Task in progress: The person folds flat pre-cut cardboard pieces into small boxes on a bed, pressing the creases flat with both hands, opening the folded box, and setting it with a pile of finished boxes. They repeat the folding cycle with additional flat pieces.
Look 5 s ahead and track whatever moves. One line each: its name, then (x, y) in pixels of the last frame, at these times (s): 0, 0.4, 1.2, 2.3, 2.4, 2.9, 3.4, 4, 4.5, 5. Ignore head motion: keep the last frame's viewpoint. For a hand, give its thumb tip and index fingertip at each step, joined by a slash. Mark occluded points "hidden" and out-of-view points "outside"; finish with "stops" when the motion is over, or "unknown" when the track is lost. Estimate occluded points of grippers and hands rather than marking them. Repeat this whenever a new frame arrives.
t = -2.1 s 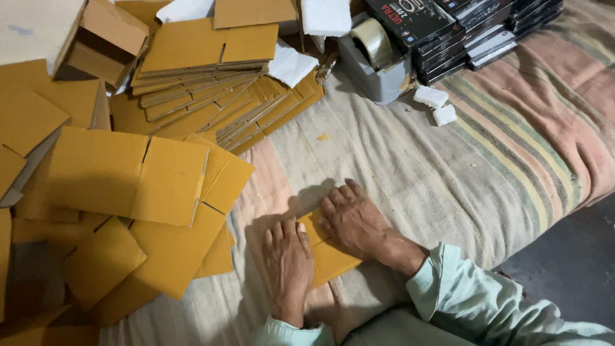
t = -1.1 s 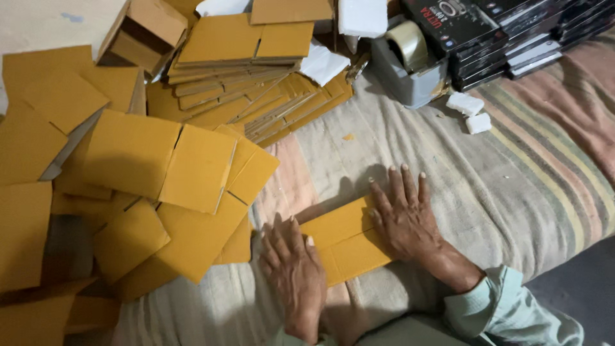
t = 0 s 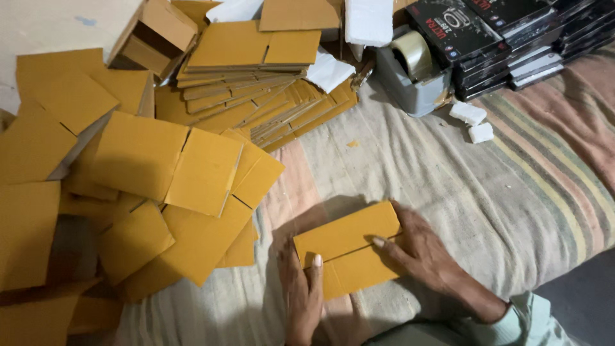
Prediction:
small yellow cardboard box: (348, 250) (359, 197) hidden hidden hidden hidden hidden hidden hidden hidden
yellow cardboard folding box blank: (165, 163) (165, 163) (212, 152) (339, 245) (340, 249) (380, 279) (372, 261) (365, 266) (361, 273) (366, 265)
left hand: (318, 259)/(292, 240) (286, 259)/(278, 238) (224, 188)/(223, 184) (247, 292)/(274, 295) (255, 287)/(273, 282) (281, 315)/(264, 240) (327, 307)/(291, 222) (340, 316)/(278, 248) (336, 328)/(278, 264) (353, 321)/(335, 262)
right hand: (383, 244)/(393, 206) (390, 200)/(396, 183) (361, 251)/(350, 233) (427, 224)/(402, 181) (425, 222)/(402, 181) (413, 201)/(386, 183) (422, 227)/(400, 219) (402, 211)/(391, 204) (379, 241)/(378, 219) (393, 296)/(345, 219)

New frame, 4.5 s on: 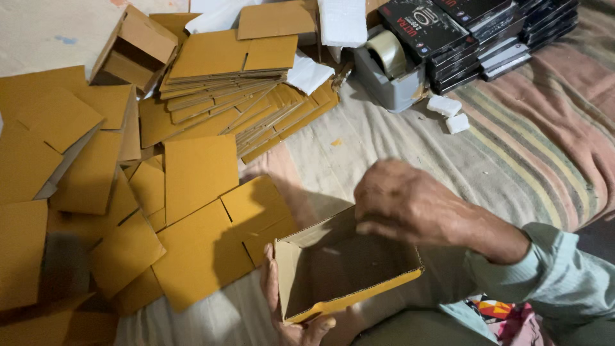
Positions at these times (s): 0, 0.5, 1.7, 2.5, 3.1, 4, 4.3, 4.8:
yellow cardboard folding box blank: (344, 264) (349, 258) (345, 251) (344, 252) (344, 252) (345, 229) (341, 233) (356, 228)
left hand: (328, 321)/(268, 263) (344, 314)/(324, 258) (317, 283)/(287, 246) (317, 283)/(290, 247) (314, 283)/(290, 249) (306, 250)/(294, 230) (313, 237)/(320, 228) (304, 238)/(310, 212)
right hand: (363, 233)/(361, 212) (379, 285)/(329, 215) (379, 243)/(388, 201) (378, 244)/(383, 206) (377, 245)/(383, 207) (388, 185)/(387, 186) (365, 216)/(368, 176) (325, 244)/(321, 199)

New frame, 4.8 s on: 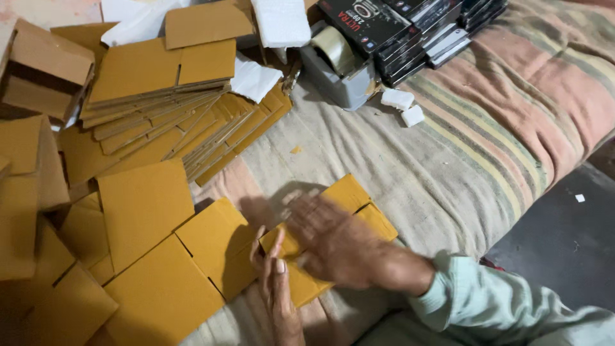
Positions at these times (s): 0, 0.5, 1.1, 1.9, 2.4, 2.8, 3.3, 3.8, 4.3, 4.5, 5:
left hand: (275, 262)/(278, 230) (269, 264)/(262, 235) (325, 227)/(307, 196) (287, 225)/(280, 230) (298, 225)/(290, 228) (327, 219)/(310, 204) (297, 236)/(292, 228) stops
right hand: (299, 263)/(288, 215) (283, 254)/(284, 233) (318, 205)/(316, 171) (337, 218)/(325, 193) (343, 217)/(328, 190) (333, 219)/(328, 190) (303, 239)/(297, 218) (300, 238)/(300, 222) stops

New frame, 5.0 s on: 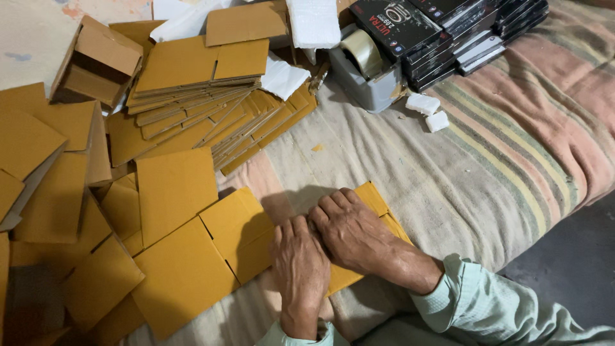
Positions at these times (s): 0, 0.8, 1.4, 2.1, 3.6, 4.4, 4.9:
right hand: (315, 235)/(316, 218) (314, 237)/(316, 218) (315, 238)/(317, 219) (356, 208)/(347, 187) (352, 207)/(346, 191) (354, 208)/(347, 186) (314, 230)/(320, 218)

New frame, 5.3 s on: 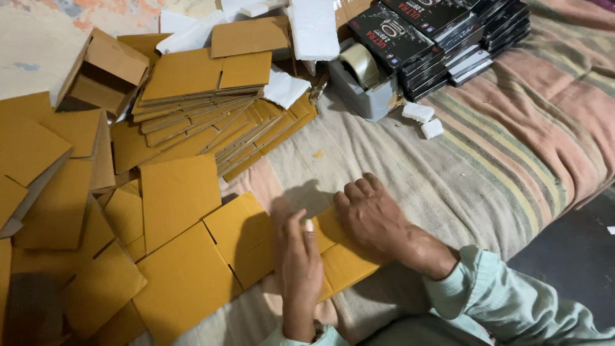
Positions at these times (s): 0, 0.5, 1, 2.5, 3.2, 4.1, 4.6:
left hand: (307, 225)/(302, 213) (315, 222)/(302, 205) (303, 230)/(281, 199) (361, 286)/(318, 241) stops
right hand: (342, 220)/(345, 203) (319, 246)/(319, 219) (307, 260)/(293, 222) (378, 284)/(363, 202) stops

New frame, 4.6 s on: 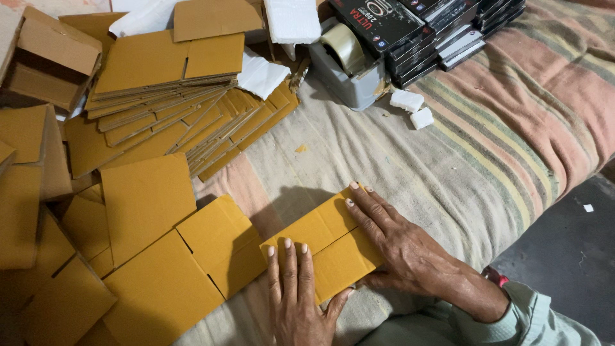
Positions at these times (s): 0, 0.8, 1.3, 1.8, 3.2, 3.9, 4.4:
left hand: (351, 289)/(303, 246) (352, 288)/(304, 246) (351, 289)/(302, 247) (350, 289)/(303, 246) (348, 291)/(298, 235) (348, 289)/(294, 241) (360, 285)/(324, 228)
right hand: (367, 290)/(348, 200) (366, 290)/(347, 200) (366, 292)/(347, 200) (367, 288)/(347, 201) (356, 282)/(345, 210) (345, 293)/(337, 218) (344, 287)/(338, 218)

